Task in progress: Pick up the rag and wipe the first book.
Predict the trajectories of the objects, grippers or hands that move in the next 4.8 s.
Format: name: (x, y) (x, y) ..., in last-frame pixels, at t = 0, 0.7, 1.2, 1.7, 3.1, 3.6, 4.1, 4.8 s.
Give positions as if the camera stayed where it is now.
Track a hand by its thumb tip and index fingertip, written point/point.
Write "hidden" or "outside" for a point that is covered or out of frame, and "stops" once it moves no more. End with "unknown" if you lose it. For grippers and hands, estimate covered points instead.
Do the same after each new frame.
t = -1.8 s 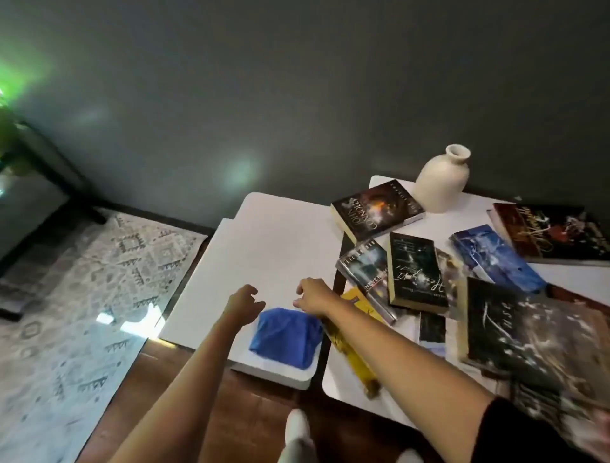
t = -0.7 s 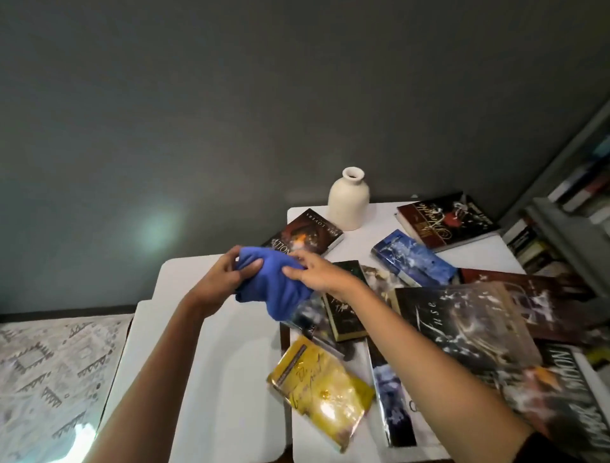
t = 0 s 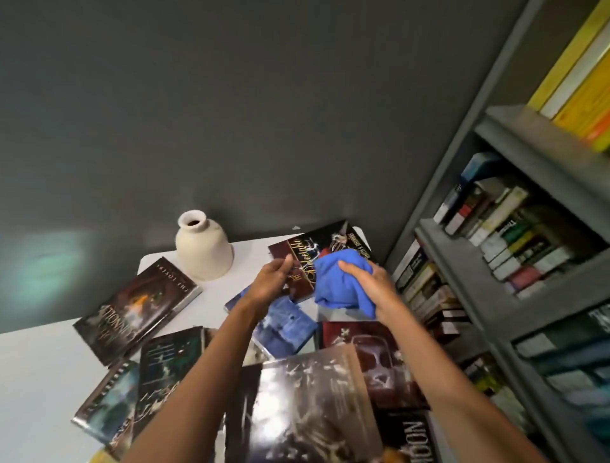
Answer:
blue cloth rag: (341, 282) (377, 288) (378, 287) (391, 294) (336, 374) (345, 384) (365, 379) (361, 380)
black and maroon book with strawberry cover (Murder Most Delectable): (319, 254) (324, 257) (328, 249) (324, 254) (297, 341) (301, 338) (307, 356) (306, 357)
left hand: (291, 255)/(302, 267) (279, 250)/(289, 255) (287, 236)/(303, 249) (266, 244)/(293, 254) (221, 326)/(239, 331) (223, 322)/(240, 330) (230, 341)/(248, 345) (226, 341)/(243, 344)
right hand: (338, 264)/(341, 265) (371, 263)/(374, 266) (376, 263)/(379, 267) (385, 262)/(392, 268) (333, 349)/(333, 331) (330, 367)/(340, 349) (350, 356)/(353, 342) (350, 354)/(357, 340)

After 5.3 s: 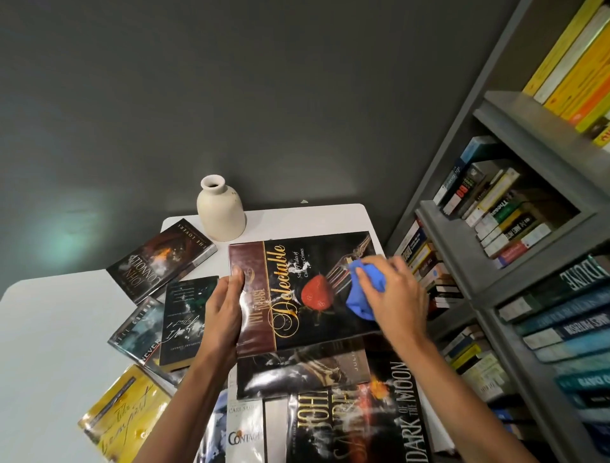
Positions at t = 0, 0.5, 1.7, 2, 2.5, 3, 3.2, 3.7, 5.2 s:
blue cloth rag: (364, 290) (354, 267) (307, 297) (267, 279) (310, 293) (318, 308) (272, 314) (263, 326) (293, 284)
black and maroon book with strawberry cover (Murder Most Delectable): (308, 292) (311, 293) (319, 302) (330, 304) (316, 295) (309, 289) (315, 285) (318, 277) (314, 282)
left hand: (243, 268)/(254, 280) (244, 269)/(256, 278) (248, 274)/(263, 283) (257, 276)/(275, 280) (243, 267)/(258, 278) (239, 269)/(251, 275) (242, 265)/(254, 271) stops
right hand: (355, 271)/(363, 265) (348, 250)/(354, 244) (286, 290)/(286, 276) (248, 267)/(252, 254) (290, 280)/(289, 268) (298, 298)/(297, 286) (253, 305)/(255, 289) (242, 315)/(242, 298) (282, 267)/(289, 255)

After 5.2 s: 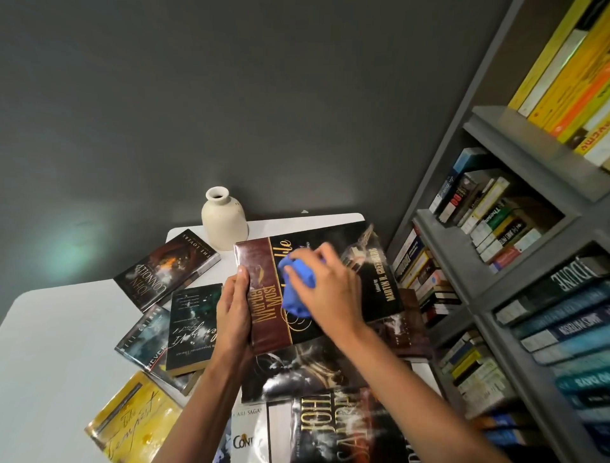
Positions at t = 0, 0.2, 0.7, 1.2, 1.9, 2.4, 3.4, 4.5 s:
blue cloth rag: (296, 286) (351, 295) (370, 289) (372, 289) (359, 254) (380, 228) (362, 261) (315, 244)
black and maroon book with strawberry cover (Murder Most Delectable): (316, 284) (301, 280) (300, 280) (296, 276) (294, 263) (310, 258) (292, 273) (320, 295)
left hand: (247, 267)/(260, 277) (232, 265)/(245, 270) (231, 266)/(247, 271) (230, 265)/(246, 272) (235, 260)/(252, 268) (256, 265)/(267, 252) (213, 230)/(240, 256) (245, 244)/(271, 258)
right hand: (287, 270)/(292, 259) (342, 275)/(347, 265) (364, 270)/(370, 263) (348, 305)/(360, 263) (348, 256)/(340, 236) (373, 250)/(352, 222) (341, 258)/(355, 233) (301, 243)/(301, 232)

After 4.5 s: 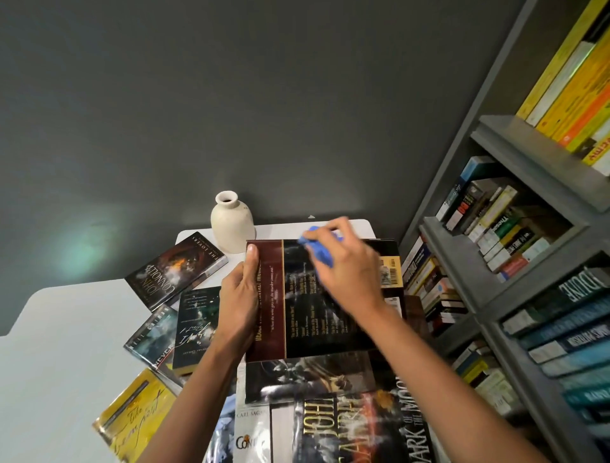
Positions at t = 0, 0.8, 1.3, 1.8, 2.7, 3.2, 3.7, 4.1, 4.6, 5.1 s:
blue cloth rag: (320, 248) (293, 269) (349, 272) (327, 292) (292, 282) (272, 297) (318, 314) (353, 276) (355, 247) (375, 278)
black and maroon book with strawberry cover (Murder Most Delectable): (324, 298) (331, 301) (313, 291) (305, 282) (327, 298) (336, 288) (315, 277) (306, 280) (316, 293) (329, 280)
left hand: (253, 246)/(278, 261) (260, 243)/(281, 265) (244, 248)/(267, 262) (233, 247)/(257, 261) (255, 253)/(279, 263) (260, 256)/(282, 268) (237, 243)/(260, 253) (231, 248)/(254, 255) (247, 249)/(263, 265) (333, 300)/(312, 275)
right hand: (307, 247)/(307, 236) (282, 274)/(283, 257) (334, 265)/(338, 254) (314, 290)/(316, 277) (283, 282)/(280, 263) (259, 293)/(264, 275) (303, 311)/(308, 293) (344, 259)/(350, 250) (351, 233)/(358, 222) (360, 227)/(350, 258)

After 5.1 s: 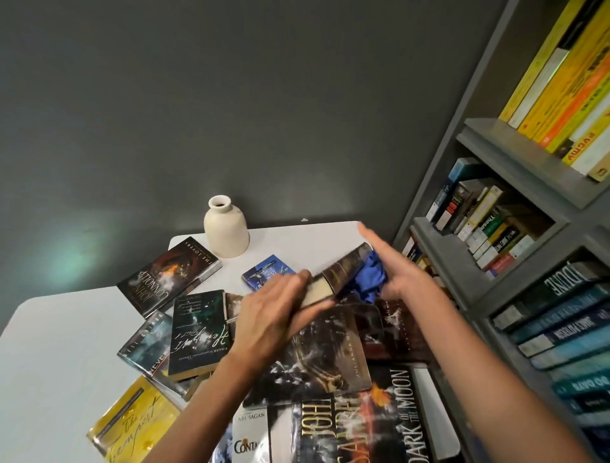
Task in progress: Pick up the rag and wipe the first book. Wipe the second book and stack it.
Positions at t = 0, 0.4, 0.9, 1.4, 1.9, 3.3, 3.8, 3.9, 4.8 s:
blue cloth rag: (369, 278) (371, 303) (373, 310) (346, 290) (397, 280) (377, 257) (379, 262) (384, 265) (393, 400)
black and maroon book with strawberry cover (Murder Most Delectable): (324, 281) (315, 280) (331, 272) (326, 264) (329, 239) (326, 228) (326, 229) (327, 228) (326, 236)
left hand: (328, 299)/(307, 276) (302, 332)/(301, 296) (276, 281)/(294, 283) (279, 267)/(283, 274) (284, 242)/(290, 253) (304, 263)/(285, 230) (302, 261)/(286, 230) (305, 259)/(292, 228) (246, 357)/(254, 372)
right hand: (353, 228)/(344, 258) (360, 264)/(352, 270) (376, 277)/(367, 275) (335, 280)/(339, 272) (379, 246)/(383, 263) (359, 243)/(378, 246) (361, 247)/(375, 253) (365, 251)/(381, 256) (363, 377)/(372, 379)

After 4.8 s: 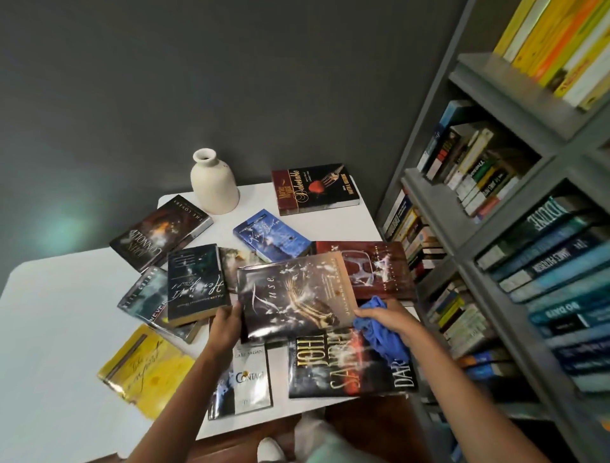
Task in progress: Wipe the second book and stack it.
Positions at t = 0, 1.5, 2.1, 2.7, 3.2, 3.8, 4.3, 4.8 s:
blue cloth rag: (379, 331) (379, 274) (354, 283) (318, 260) (345, 258) (326, 220) (302, 237) (322, 256)
glossy black and tan book (Fuse): (297, 296) (282, 272) (288, 265) (294, 259) (297, 264) (304, 263) (315, 264) (310, 264)
left hand: (240, 302)/(250, 316) (216, 259)/(235, 266) (222, 250)/(240, 252) (230, 242)/(247, 243) (234, 241)/(254, 245) (242, 236)/(261, 236) (248, 233)/(265, 242) (244, 236)/(262, 242)
right hand: (352, 313)/(360, 315) (366, 250)/(375, 242) (346, 291)/(343, 264) (315, 278)/(318, 247) (337, 260)/(344, 234) (309, 209)/(323, 205) (292, 243)/(290, 223) (308, 257)/(303, 241)

